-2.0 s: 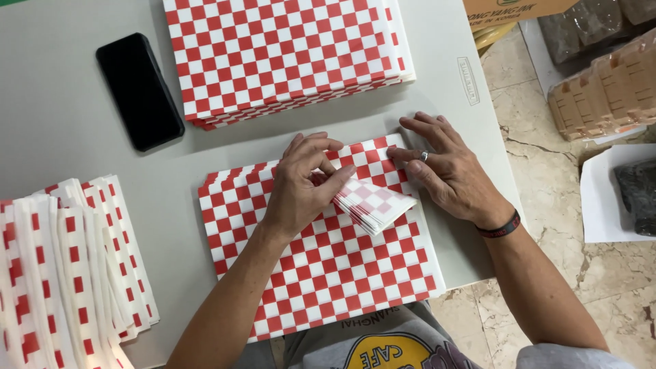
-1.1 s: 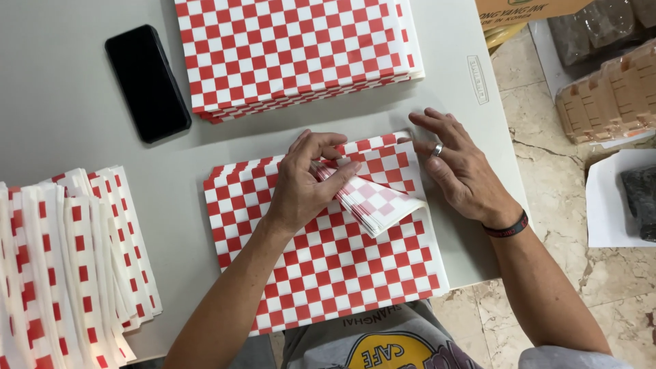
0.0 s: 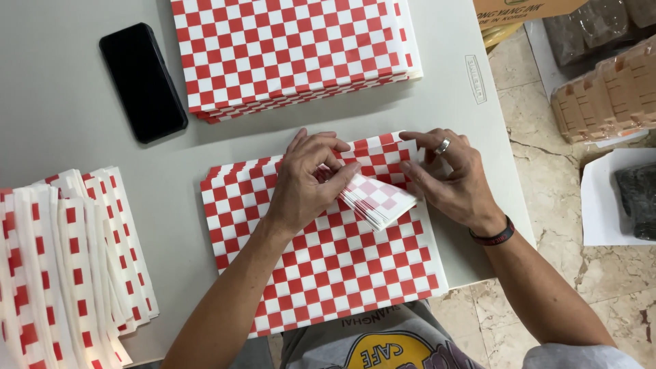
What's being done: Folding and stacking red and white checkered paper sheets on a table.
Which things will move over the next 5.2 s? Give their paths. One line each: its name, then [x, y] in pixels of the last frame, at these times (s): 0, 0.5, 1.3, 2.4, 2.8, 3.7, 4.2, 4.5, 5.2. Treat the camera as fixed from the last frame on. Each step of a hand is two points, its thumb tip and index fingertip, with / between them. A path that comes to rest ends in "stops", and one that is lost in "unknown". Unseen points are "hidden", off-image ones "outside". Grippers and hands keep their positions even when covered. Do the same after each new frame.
left hand: [356, 168]/[341, 177] [356, 168]/[348, 160] [363, 175]/[370, 170] [347, 162]/[343, 182] [358, 167]/[345, 175] [359, 166]/[344, 175] [360, 170]/[351, 167] [356, 166]/[346, 178] [358, 167]/[345, 176]
right hand: [404, 165]/[404, 141] [406, 157]/[406, 159] [397, 171]/[403, 171] [425, 155]/[399, 144] [406, 171]/[387, 157] [404, 170]/[386, 155] [428, 156]/[400, 136] [424, 157]/[396, 145] [431, 152]/[402, 132]

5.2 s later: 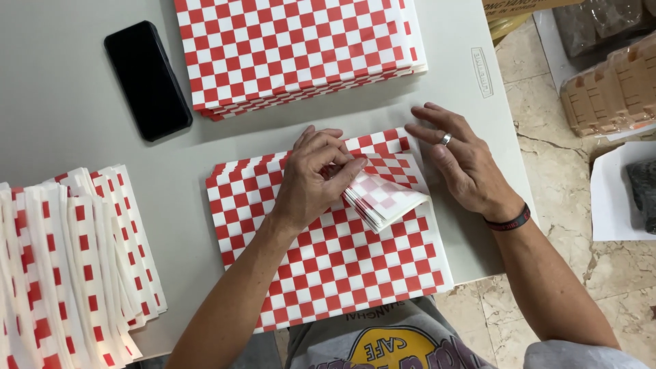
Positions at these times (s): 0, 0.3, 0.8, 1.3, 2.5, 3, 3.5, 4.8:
bundle of red and white checkered paper sheets: [330, 233] [329, 232] [330, 233] [336, 237] hidden hidden hidden [326, 292]
right hand: [436, 147]/[407, 127] [422, 153]/[399, 140] [426, 155]/[399, 132] [420, 157]/[401, 145] unknown

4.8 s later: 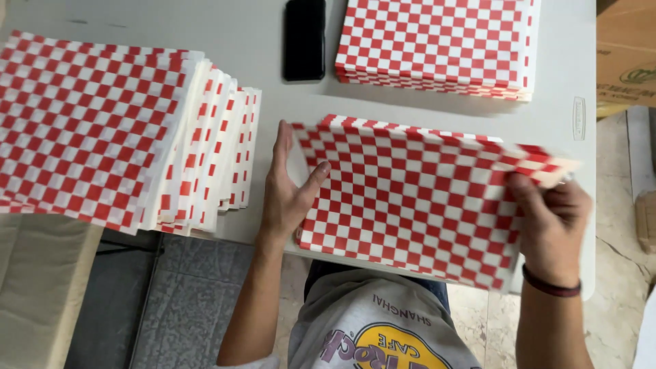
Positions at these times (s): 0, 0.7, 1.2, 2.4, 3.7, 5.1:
bundle of red and white checkered paper sheets: [410, 200] [423, 170] [466, 6] [445, 19] [446, 29] [446, 29]
left hand: [328, 170]/[291, 125] [307, 188]/[303, 158] outside [385, 79]/[384, 44] [394, 152]/[397, 122] [456, 162]/[455, 131]
right hand: [518, 180]/[521, 164] [519, 212]/[534, 184] outside [542, 25]/[539, 31] [509, 149]/[512, 124] [486, 173]/[487, 137]

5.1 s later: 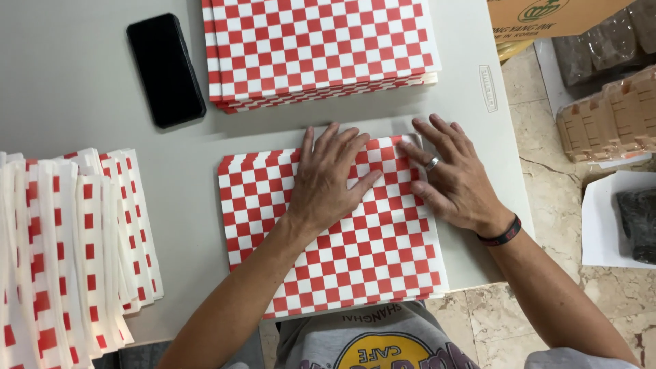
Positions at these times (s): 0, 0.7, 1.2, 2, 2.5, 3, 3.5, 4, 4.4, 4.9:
left hand: [379, 174]/[367, 139] [358, 168]/[358, 157] unknown
right hand: [410, 185]/[401, 140] [395, 191]/[394, 161] [413, 203]/[409, 159] [403, 205]/[420, 181] [412, 206]/[427, 183] [400, 200]/[421, 198] [401, 200]/[397, 171] [423, 202]/[410, 167] [421, 172]/[410, 140] [465, 176]/[439, 125]

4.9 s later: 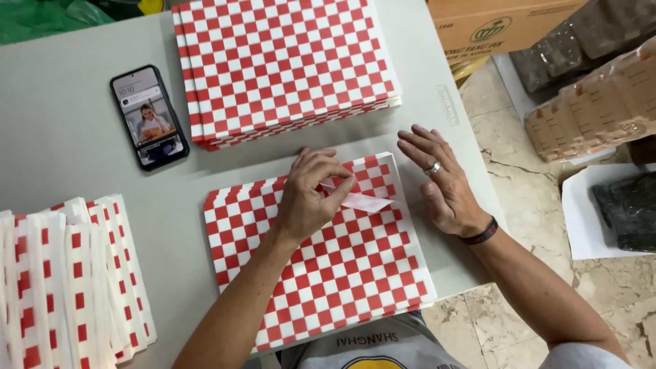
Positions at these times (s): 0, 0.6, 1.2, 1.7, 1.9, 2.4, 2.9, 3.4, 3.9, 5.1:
batch of red and white checkered paper sheets: [318, 254] [335, 229] [320, 251] stops
left hand: [353, 182]/[348, 181] [328, 161]/[345, 192] [330, 170]/[339, 197] [335, 171]/[339, 196] [339, 168]/[340, 196] [338, 168]/[335, 162] [341, 168]/[332, 197] [337, 167]/[334, 168] [339, 165]/[331, 197] [335, 163]/[333, 191]
right hand: [426, 186]/[398, 143] [404, 185]/[386, 156] [403, 184]/[386, 160] [396, 178]/[374, 158] [391, 182]/[369, 163] [409, 176]/[383, 143] [391, 182]/[372, 160] [405, 177]/[383, 147] [393, 179]/[374, 160] [396, 182]/[376, 165]

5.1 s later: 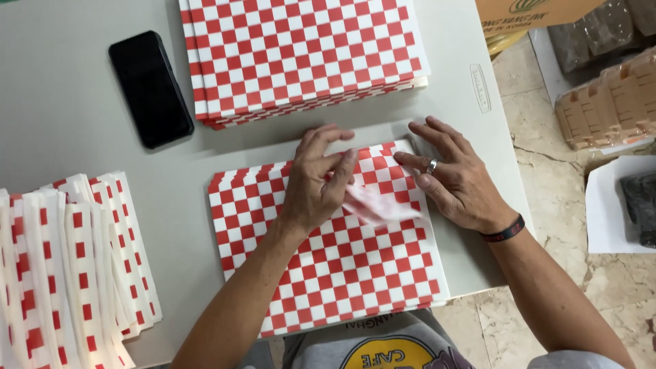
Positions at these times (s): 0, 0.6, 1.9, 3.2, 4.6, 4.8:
left hand: [353, 152]/[349, 181] [347, 153]/[347, 186] [358, 158]/[348, 183] [354, 155]/[352, 163] [366, 176]/[358, 171] [364, 175]/[359, 171]
right hand: [419, 177]/[398, 155] [427, 172]/[402, 150] [426, 175]/[402, 143] [435, 169]/[410, 131] [429, 173]/[413, 131] [428, 172]/[411, 131]

